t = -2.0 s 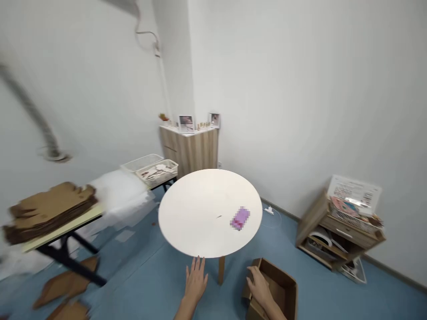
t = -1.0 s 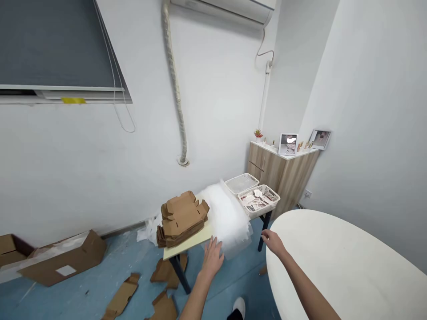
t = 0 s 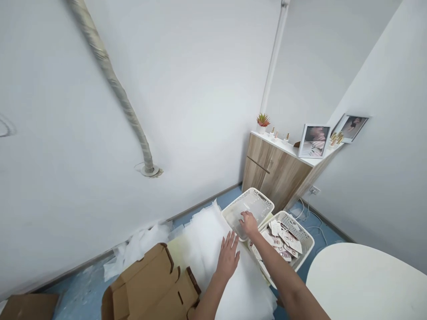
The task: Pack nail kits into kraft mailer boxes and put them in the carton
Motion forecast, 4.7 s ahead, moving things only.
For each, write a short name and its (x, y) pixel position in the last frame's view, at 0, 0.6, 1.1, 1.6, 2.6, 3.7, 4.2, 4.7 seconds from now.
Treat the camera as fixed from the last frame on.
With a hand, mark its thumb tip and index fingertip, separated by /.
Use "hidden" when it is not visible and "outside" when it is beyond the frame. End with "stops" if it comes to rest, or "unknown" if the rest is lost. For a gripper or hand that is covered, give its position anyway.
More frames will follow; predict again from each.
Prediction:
clear plastic hinged case: (244, 212) (243, 223) (369, 310) outside outside outside stops
left hand: (237, 251)/(240, 236) (243, 233)/(238, 220) (373, 311)/(351, 283) outside outside (281, 276)/(277, 258) (280, 275)/(276, 261) (281, 275)/(274, 255)
right hand: (242, 220)/(240, 216) (251, 216)/(252, 220) outside outside outside (309, 256)/(307, 246) (279, 233)/(280, 224) (278, 229)/(274, 227)

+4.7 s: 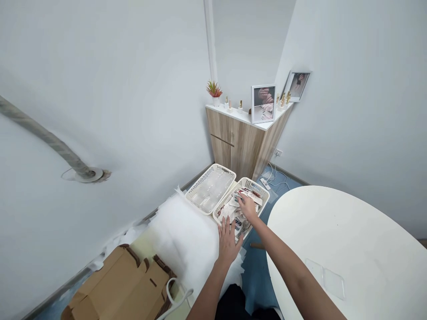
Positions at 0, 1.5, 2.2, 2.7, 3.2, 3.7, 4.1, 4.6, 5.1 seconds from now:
clear plastic hinged case: (325, 278) (327, 271) (322, 279) (321, 280) (318, 279) (333, 258) (333, 250) (337, 255) (337, 255)
card of blue press-on nails: (238, 196) (318, 266) (321, 281) (321, 280) (327, 269) (332, 258) (333, 250) (337, 255) (337, 255)
left hand: (242, 233)/(237, 220) (310, 271)/(312, 256) (309, 278)/(309, 256) (305, 292)/(323, 286) (304, 296)/(318, 283) (307, 301)/(302, 256) (310, 306)/(303, 258) (276, 275)/(278, 266) (213, 294)/(208, 269)
right hand: (238, 197)/(236, 197) (348, 291)/(344, 286) (333, 277)/(326, 269) (324, 298)/(318, 281) (319, 295)/(316, 274) (332, 269)/(333, 252) (334, 258)/(334, 244) (293, 254)/(287, 242) (226, 281)/(217, 265)

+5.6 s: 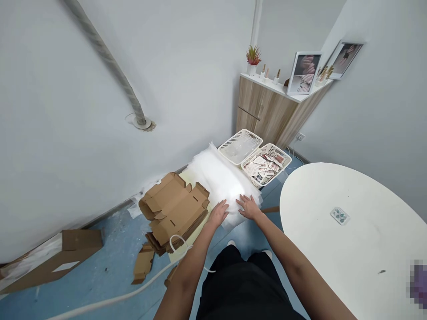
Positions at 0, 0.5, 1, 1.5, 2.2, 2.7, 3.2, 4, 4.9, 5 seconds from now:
clear plastic hinged case: (340, 215) (340, 215) (340, 215) (340, 215) (340, 215) (340, 215) (339, 209) (381, 237) (355, 241) (357, 246)
card of blue press-on nails: (340, 215) (340, 215) (340, 215) (340, 215) (340, 215) (340, 215) (337, 209) (372, 236) (345, 239) (343, 241)
white foam wrap sheet: (223, 182) (223, 183) (224, 184) (282, 204) (306, 230) (314, 237) stops
left hand: (227, 212)/(230, 206) (223, 207)/(227, 207) (231, 200)/(236, 198) (290, 223)/(300, 217) (340, 255)/(338, 239) (323, 241)/(319, 221) unknown
right hand: (239, 211)/(236, 200) (236, 215)/(235, 200) (250, 200)/(242, 195) (340, 244)/(327, 230) (356, 292)/(347, 265) (358, 245)/(353, 231) (337, 217)/(342, 206) (367, 241)/(378, 232) (338, 255)/(342, 242) (334, 265)/(336, 251)

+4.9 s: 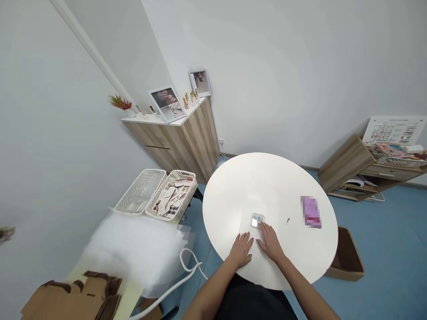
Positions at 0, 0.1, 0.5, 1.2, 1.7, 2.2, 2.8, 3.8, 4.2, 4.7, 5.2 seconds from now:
left hand: (253, 256)/(254, 238) (253, 258)/(255, 240) (244, 254)/(251, 248) (253, 234)/(255, 220) (258, 236)/(260, 223) (248, 232)/(249, 232) (256, 236)/(261, 223) (251, 237)/(255, 234) (250, 224)/(249, 223) (252, 232)/(257, 218) (251, 232)/(257, 222)
right hand: (260, 238)/(258, 224) (260, 249)/(258, 235) (269, 264)/(262, 252) (269, 255)/(263, 251) (271, 255)/(263, 250) (271, 232)/(269, 231) (271, 224)/(269, 222) (265, 238)/(261, 233) (263, 224)/(260, 221) (260, 220)/(259, 218) (260, 235)/(257, 223)

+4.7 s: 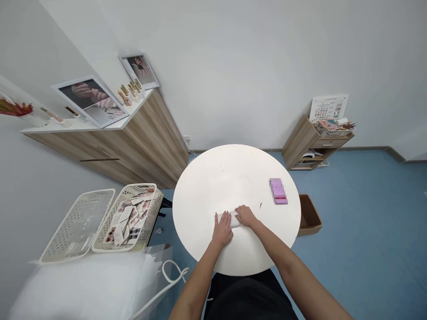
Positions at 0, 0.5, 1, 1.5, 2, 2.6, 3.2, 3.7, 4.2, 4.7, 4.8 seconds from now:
white foam wrap sheet: (232, 218) (234, 222) (233, 229) (227, 221) (228, 219) (233, 226) (229, 217) (230, 216) (223, 218) stops
left hand: (231, 229)/(233, 214) (230, 230)/(233, 218) (228, 232)/(229, 230) (222, 226)/(222, 214) (227, 229)/(227, 216) (228, 233)/(231, 226) (229, 230)/(232, 215) (232, 233)/(235, 217) (222, 232)/(230, 218) (217, 222)/(217, 220) (219, 220)/(220, 220)
right hand: (237, 215)/(235, 213) (239, 230)/(234, 219) (240, 229)/(237, 227) (234, 216)/(231, 212) (235, 228)/(230, 216) (242, 228)/(239, 226) (237, 212)/(240, 206) (245, 218)/(247, 219) (239, 231)/(232, 223) stops

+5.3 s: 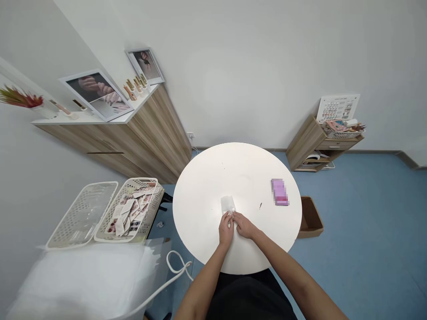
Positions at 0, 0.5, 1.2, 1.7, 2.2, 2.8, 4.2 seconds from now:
white foam wrap sheet: (228, 206) (228, 205) (228, 197) (223, 196) (219, 206) (207, 219) hidden
left hand: (230, 220)/(233, 215) (228, 225)/(234, 216) (224, 201)/(225, 197) (225, 209)/(227, 197) (202, 230)/(205, 218) (105, 293)/(114, 277) outside
right hand: (239, 227)/(229, 220) (233, 215)/(225, 210) (238, 207)/(232, 200) (233, 214)/(226, 202) (228, 206)/(224, 202) (137, 245)/(135, 244) outside

